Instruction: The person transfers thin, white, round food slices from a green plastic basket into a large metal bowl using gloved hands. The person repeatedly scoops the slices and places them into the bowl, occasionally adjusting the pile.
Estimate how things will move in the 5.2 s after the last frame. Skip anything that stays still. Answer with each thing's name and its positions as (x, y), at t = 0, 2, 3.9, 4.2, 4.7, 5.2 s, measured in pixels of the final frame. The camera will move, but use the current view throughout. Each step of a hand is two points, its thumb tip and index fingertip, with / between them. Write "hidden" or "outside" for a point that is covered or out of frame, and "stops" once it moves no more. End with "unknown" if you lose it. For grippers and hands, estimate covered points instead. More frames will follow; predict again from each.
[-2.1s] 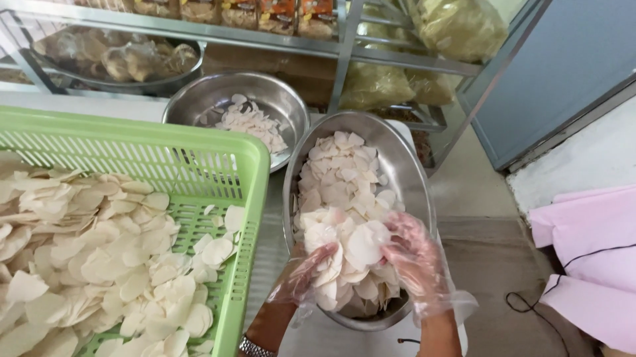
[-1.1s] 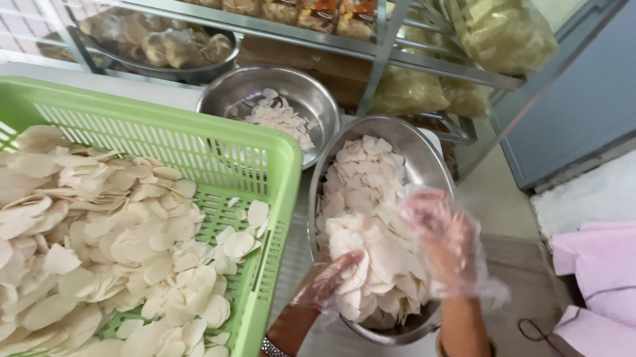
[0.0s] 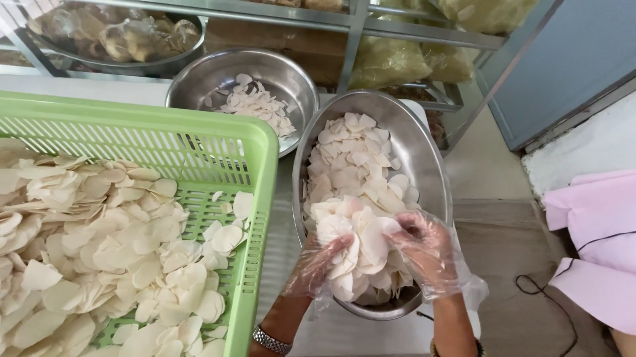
left hand: (313, 236)/(337, 254) (338, 259)/(339, 233) (359, 236)/(350, 228) (323, 230)/(358, 235) (321, 227)/(358, 234) (332, 232)/(352, 236)
right hand: (387, 235)/(387, 221) (408, 236)/(396, 216) (379, 211)/(356, 195) (381, 236)/(377, 221) (441, 179)/(430, 165) (454, 242)/(401, 201)

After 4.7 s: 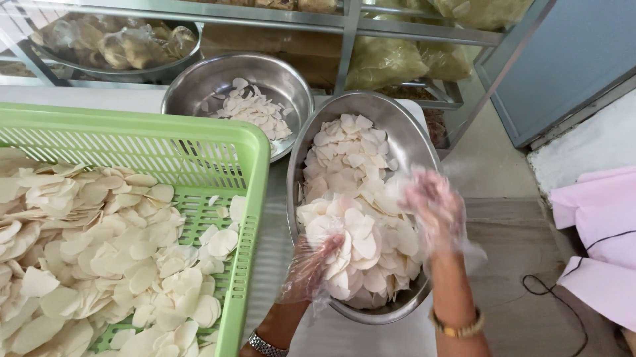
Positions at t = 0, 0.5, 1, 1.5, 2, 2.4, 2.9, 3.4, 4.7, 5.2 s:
handful of white round slices: (340, 240) (340, 242) (342, 241) (348, 246) (345, 244) (345, 241) (342, 235) (343, 239) (339, 233) (335, 211)
white oval slice: hidden hidden hidden hidden hidden hidden (350, 224) (413, 235) hidden hidden
left hand: (315, 230)/(351, 236) (327, 235)/(347, 238) (317, 231)/(335, 244) (317, 234)/(330, 238) (333, 236)/(340, 234) (317, 237)/(341, 236) (303, 235)/(330, 230) (310, 286)/(320, 242) (326, 219)/(333, 215) (310, 198)/(324, 190)
right hand: (435, 179)/(424, 165) (440, 245)/(387, 203) (377, 239)/(372, 222) (386, 245)/(375, 223) (384, 204)/(376, 189) (296, 98)/(288, 88) (420, 257)/(355, 209) (431, 234)/(437, 219) (413, 238)/(415, 232) (388, 158)/(393, 148)

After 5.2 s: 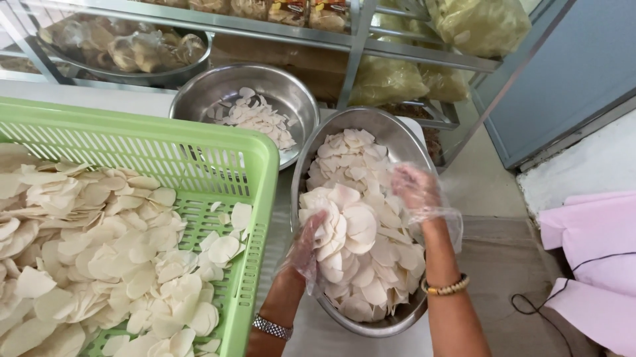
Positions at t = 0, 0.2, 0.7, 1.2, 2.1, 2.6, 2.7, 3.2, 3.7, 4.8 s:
handful of white round slices: (340, 226) (340, 229) (344, 236) (348, 245) stops
left hand: (316, 212)/(330, 205) (320, 207)/(331, 201) (330, 223)/(327, 249) (337, 250)/(342, 229) (352, 250)/(341, 235) (353, 248)/(344, 232) (360, 240)/(345, 228) (366, 234)/(345, 230) stops
right hand: (393, 177)/(397, 168) (387, 218)/(389, 199) (381, 250)/(381, 224) (384, 259)/(380, 237) (401, 257)/(406, 229) (405, 266)/(392, 233) (455, 301)/(401, 233) (386, 245)/(391, 237) (313, 114)/(314, 98) (412, 241)/(417, 232)

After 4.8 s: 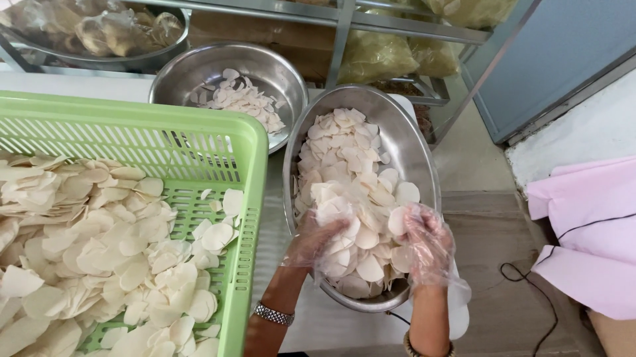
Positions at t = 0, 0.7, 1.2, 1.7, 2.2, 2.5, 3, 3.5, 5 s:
handful of white round slices: (343, 224) (337, 231) (317, 222) (334, 218) (338, 230) (339, 234) (337, 249) stops
small stack of white slices: hidden hidden (364, 198) (389, 167) hidden hidden hidden hidden hidden
left hand: (363, 213)/(342, 212) (332, 218)/(349, 225) (305, 216)/(305, 216) (352, 198)/(344, 199) (327, 198)/(330, 206) (327, 206)/(333, 205) (317, 231)/(335, 233) (321, 230)/(352, 230) (323, 234)/(349, 234)
right hand: (405, 217)/(409, 208) (363, 217)/(355, 185) (358, 196)/(358, 179) (393, 176)/(391, 164) (372, 190)/(372, 181) (338, 171)/(353, 154) (368, 158)/(366, 148) (354, 192)/(342, 181) (399, 174)/(391, 150)

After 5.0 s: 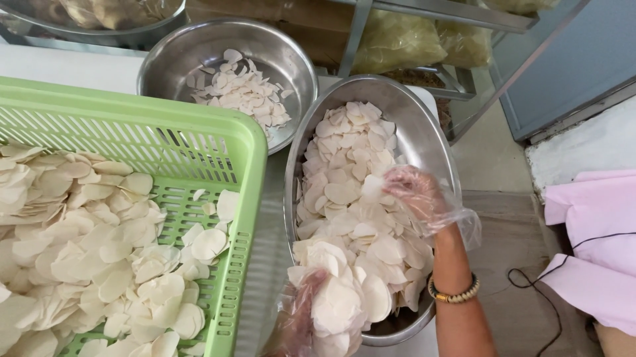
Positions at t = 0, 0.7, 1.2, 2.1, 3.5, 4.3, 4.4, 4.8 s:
handful of white round slices: (338, 293) (338, 297) (348, 273) (344, 273) (347, 275) (354, 277) (357, 275) (349, 282)
white round slice: hidden hidden hidden hidden hidden (414, 248) (413, 267) hidden
left hand: (322, 272)/(353, 272) (318, 284)/(322, 268) (326, 258)/(358, 252) (341, 252)/(354, 245) (337, 236)/(342, 235) (341, 235)/(339, 235) (341, 234)/(341, 235) (346, 254)/(362, 238)
right hand: (416, 197)/(410, 168) (434, 211)/(384, 202) outside/(426, 256) (395, 298)/(378, 298) (350, 245)/(359, 248) (409, 248)/(415, 231) (408, 252)/(411, 244) (358, 294)/(366, 267)

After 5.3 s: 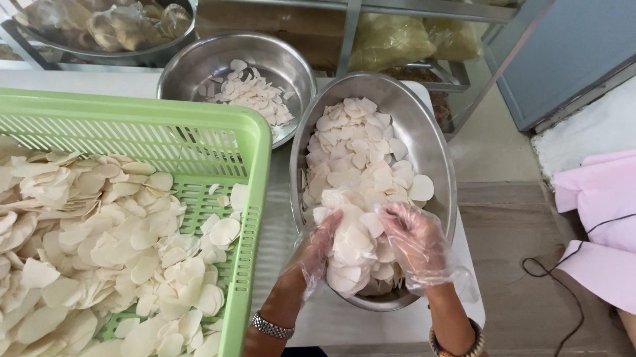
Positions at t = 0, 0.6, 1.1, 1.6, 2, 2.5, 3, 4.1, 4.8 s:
left hand: (345, 208)/(354, 197) (344, 194)/(344, 201) (338, 208)/(351, 203) (336, 208)/(348, 200) (346, 194)/(347, 198) (354, 236)/(361, 221) (351, 243)/(352, 232) (348, 208)/(350, 226) (326, 203)/(347, 202)
right hand: (378, 224)/(377, 214) (380, 143)/(381, 137) (446, 288)/(379, 214) (382, 255)/(358, 211) (405, 205)/(409, 202) (368, 215)/(368, 207) (403, 223)/(380, 215) (390, 181)/(379, 163) (359, 249)/(359, 202)

